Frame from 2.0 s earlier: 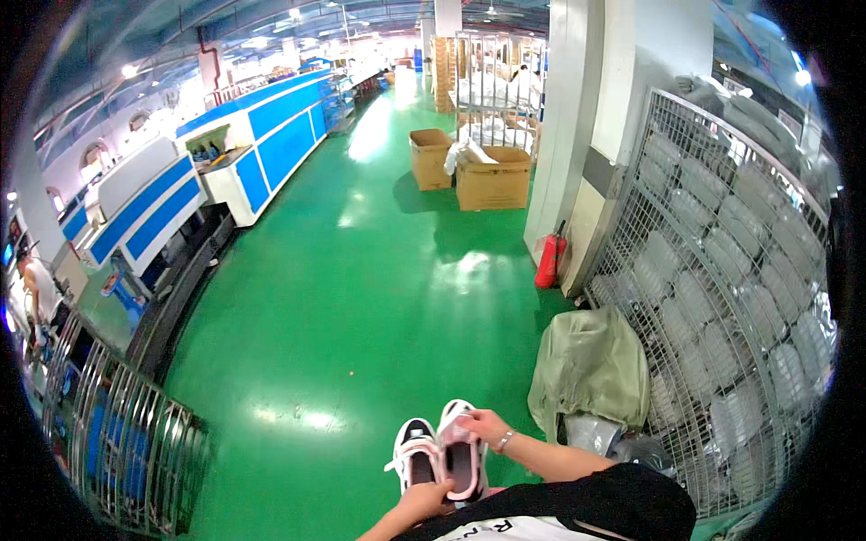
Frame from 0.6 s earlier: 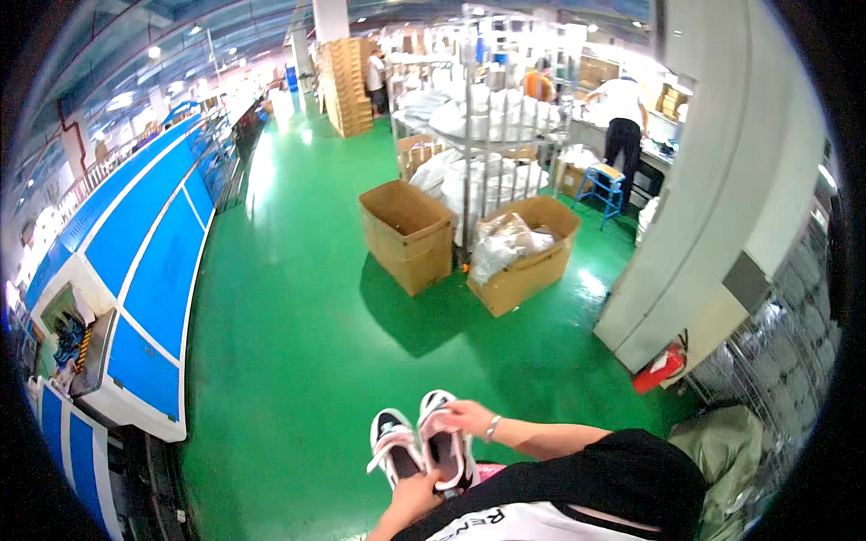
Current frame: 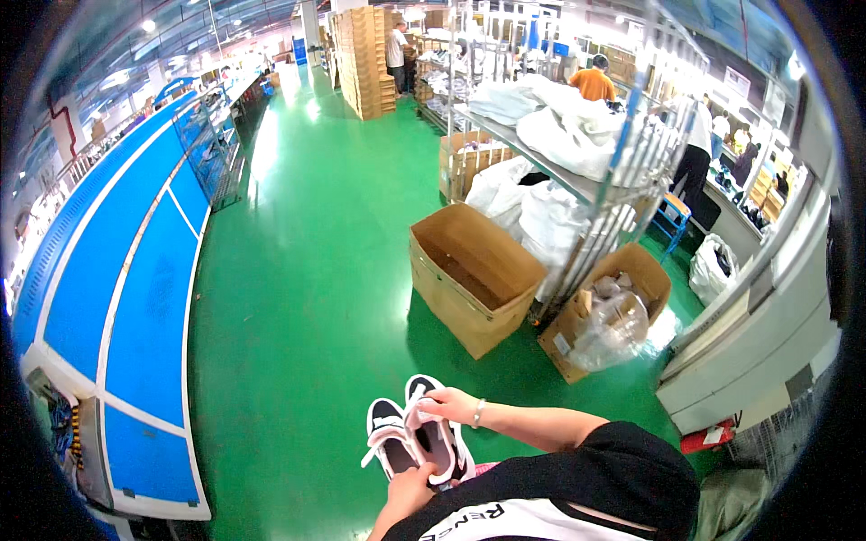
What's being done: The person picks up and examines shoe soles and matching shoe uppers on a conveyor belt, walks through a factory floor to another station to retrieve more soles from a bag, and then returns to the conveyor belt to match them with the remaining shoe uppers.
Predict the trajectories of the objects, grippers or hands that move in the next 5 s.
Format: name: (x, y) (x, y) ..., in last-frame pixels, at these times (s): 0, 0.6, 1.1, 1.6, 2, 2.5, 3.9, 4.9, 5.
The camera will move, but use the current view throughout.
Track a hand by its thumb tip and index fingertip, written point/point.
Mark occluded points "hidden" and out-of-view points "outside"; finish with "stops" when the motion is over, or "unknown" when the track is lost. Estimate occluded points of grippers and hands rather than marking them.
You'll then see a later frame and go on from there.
black, white and pink sneaker: (392, 441) (353, 224) (340, 164) (367, 130) (386, 113) (430, 108) (512, 106) (512, 87) (512, 87)
black, white and pink sneaker: (436, 430) (381, 227) (359, 166) (380, 131) (398, 115) (437, 112) (521, 108) (519, 86) (518, 86)
left hand: (440, 488)/(434, 472) (351, 254)/(359, 247) (342, 174)/(344, 173) (369, 135)/(370, 137) (389, 120)/(390, 122) (423, 105)/(425, 106) (501, 96)/(502, 100) (509, 81)/(508, 84) (508, 80)/(508, 83)
right hand: (422, 406)/(423, 410) (399, 212)/(394, 216) (376, 156)/(373, 161) (383, 130)/(383, 133) (386, 111)/(394, 120) (430, 118)/(432, 125) (518, 106)/(520, 110) (516, 86)/(516, 88) (515, 86)/(516, 89)

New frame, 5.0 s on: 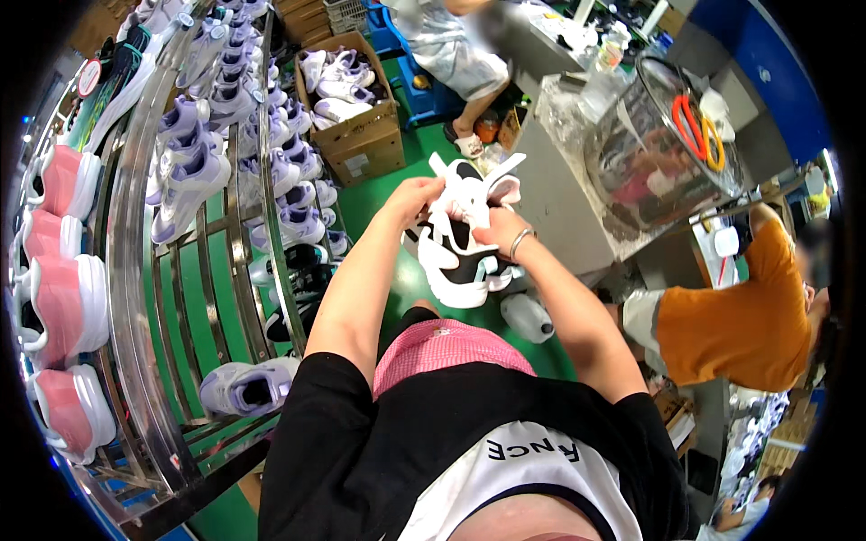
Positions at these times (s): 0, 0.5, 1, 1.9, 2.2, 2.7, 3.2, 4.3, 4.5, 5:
black, white and pink sneaker: (456, 238) (434, 171) (442, 101) (432, 67) (423, 64) (430, 68) (434, 77) stops
black, white and pink sneaker: (498, 216) (468, 151) (473, 91) (462, 58) (451, 59) (461, 67) (470, 78) (471, 78) (471, 76) (461, 80)
left hand: (444, 181)/(445, 192) (424, 139)/(428, 140) (447, 74)/(446, 77) (448, 48)/(446, 50) (436, 47)/(437, 48) (443, 46)/(447, 49) (432, 58)/(432, 63) (437, 67)/(445, 71) (437, 68)/(444, 71) (431, 69)/(437, 74)
right hand: (477, 233)/(483, 227) (446, 163)/(454, 161) (450, 94)/(464, 102) (440, 57)/(451, 68) (431, 53)/(441, 68) (443, 60)/(449, 77) (451, 69)/(455, 84) (454, 71)/(458, 86) (452, 72)/(457, 87) (441, 76)/(451, 86)

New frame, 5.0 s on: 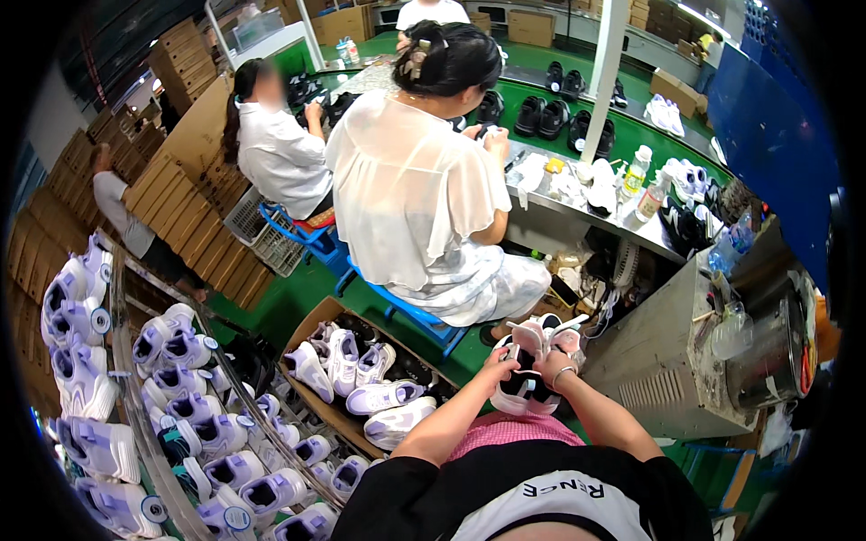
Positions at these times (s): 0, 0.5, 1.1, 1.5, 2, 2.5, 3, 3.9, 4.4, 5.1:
black, white and pink sneaker: (521, 371) (521, 380) (512, 374) (451, 363) (429, 371) (504, 402) (612, 467) outside outside outside
black, white and pink sneaker: (559, 357) (560, 372) (553, 369) (505, 354) (470, 359) (540, 401) (605, 496) outside outside outside
left hand: (518, 364)/(510, 349) (522, 377)/(514, 361) (508, 370)/(502, 356) (442, 360)/(455, 349) (416, 370)/(419, 359) (491, 395)/(491, 394) (507, 414)/(504, 411) (679, 486)/(673, 485) (693, 517)/(690, 514) outside
right hand: (537, 367)/(546, 365) (540, 377)/(547, 378) (529, 375)/(537, 376) (517, 359)/(512, 345) (481, 356)/(477, 341) (513, 424)/(517, 402) (611, 470)/(606, 469) outside outside outside

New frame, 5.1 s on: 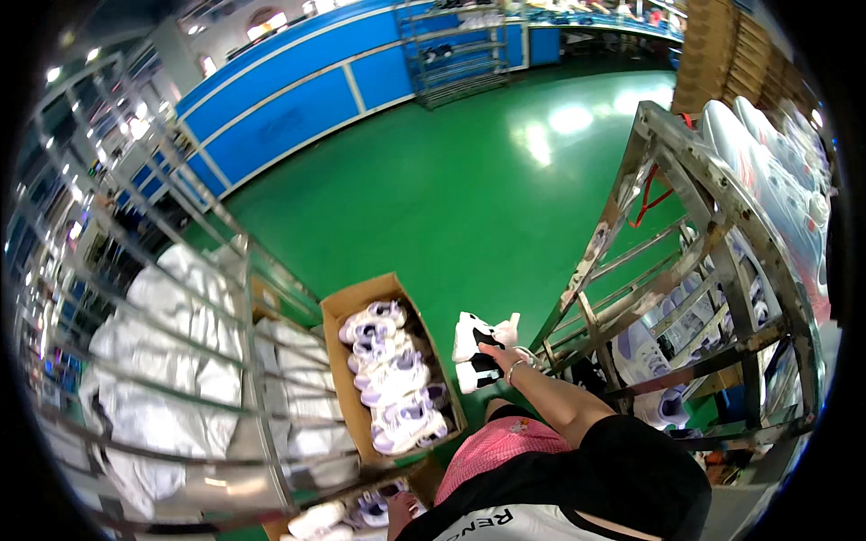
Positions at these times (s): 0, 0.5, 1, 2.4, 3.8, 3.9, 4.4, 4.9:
black, white and pink sneaker: (480, 337) (493, 283) (449, 232) hidden (138, 276) (134, 280) (114, 304) (79, 353)
black, white and pink sneaker: (484, 371) (498, 303) (466, 224) hidden (135, 268) (132, 271) (112, 295) (77, 348)
left hand: (405, 494)/(407, 493) (373, 359)/(376, 360) (364, 292)/(370, 296) (231, 220)/(233, 225) (98, 299)/(98, 302) (97, 303)/(97, 306) (96, 335)/(98, 338) (78, 358)/(80, 362)
right hand: (482, 346)/(487, 349) (492, 284)/(496, 296) (450, 222)/(456, 228) (284, 164)/(290, 164) (137, 272)/(140, 271) (133, 276)/(136, 275) (111, 308)/(113, 309) (79, 345)/(79, 347)

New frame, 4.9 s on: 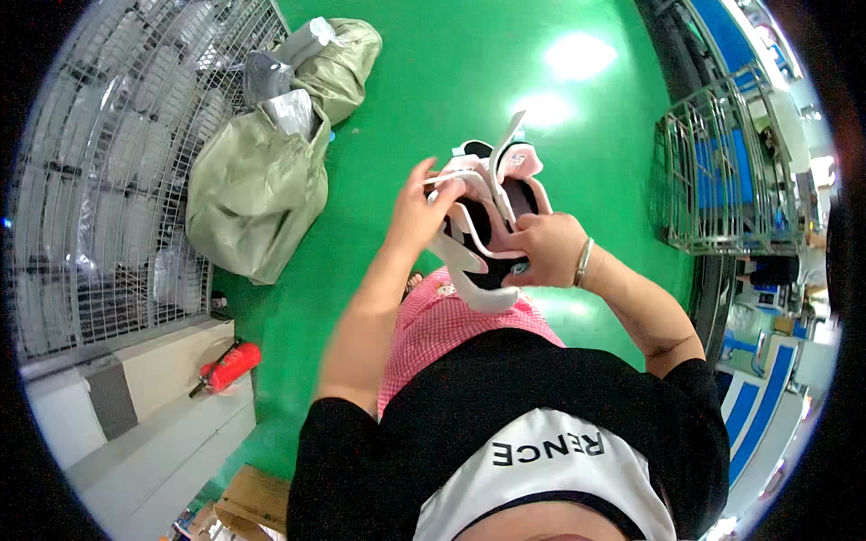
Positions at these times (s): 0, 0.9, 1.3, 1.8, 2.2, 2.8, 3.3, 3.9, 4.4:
black, white and pink sneaker: (471, 233) outside outside outside outside outside (117, 23) (81, 63) (91, 34)
black, white and pink sneaker: (520, 189) outside outside outside outside outside (115, 10) (78, 52) hidden
left hand: (448, 185)/(435, 169) outside outside outside outside outside (136, 33)/(136, 37) (82, 92)/(81, 96) (78, 101)/(73, 109)
right hand: (512, 283)/(505, 253) outside outside outside outside outside (124, 7)/(123, 9) (86, 47)/(85, 50) (95, 32)/(96, 28)

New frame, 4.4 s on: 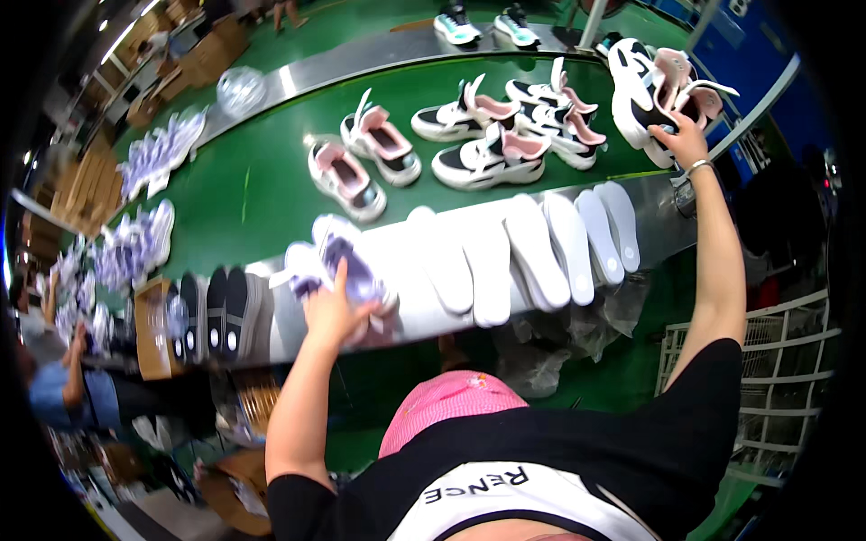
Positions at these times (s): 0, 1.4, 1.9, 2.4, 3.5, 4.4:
black, white and pink sneaker: (640, 92) (615, 125) stops
black, white and pink sneaker: (687, 115) (633, 117) stops
lavender and white sneaker: (311, 280) (274, 200) (349, 158) (335, 178) (329, 188) (333, 191)
lavender and white sneaker: (353, 262) (312, 200) (383, 153) (365, 169) stops
white insole: (489, 266) (489, 266) (489, 266) (503, 263) (422, 127) (432, 132)
black, white and pink sneaker: (490, 161) (494, 162) (500, 133) (505, 138) stops
black, white and pink sneaker: (464, 118) (503, 119) (519, 101) (525, 116) stops
black, white and pink sneaker: (346, 180) (348, 175) (413, 137) stops
black, white and pink sneaker: (380, 145) (377, 145) (438, 110) stops
left hand: (375, 308)/(341, 270) (318, 234)/(307, 215) (391, 186)/(379, 166) (365, 192)/(356, 177) (340, 199)/(317, 189) (342, 209)/(318, 202)
right hand: (655, 128)/(665, 116) (522, 156)/(529, 156) (531, 142)/(545, 140) (451, 286)/(467, 265) (423, 158)/(432, 138) (431, 158)/(442, 139)

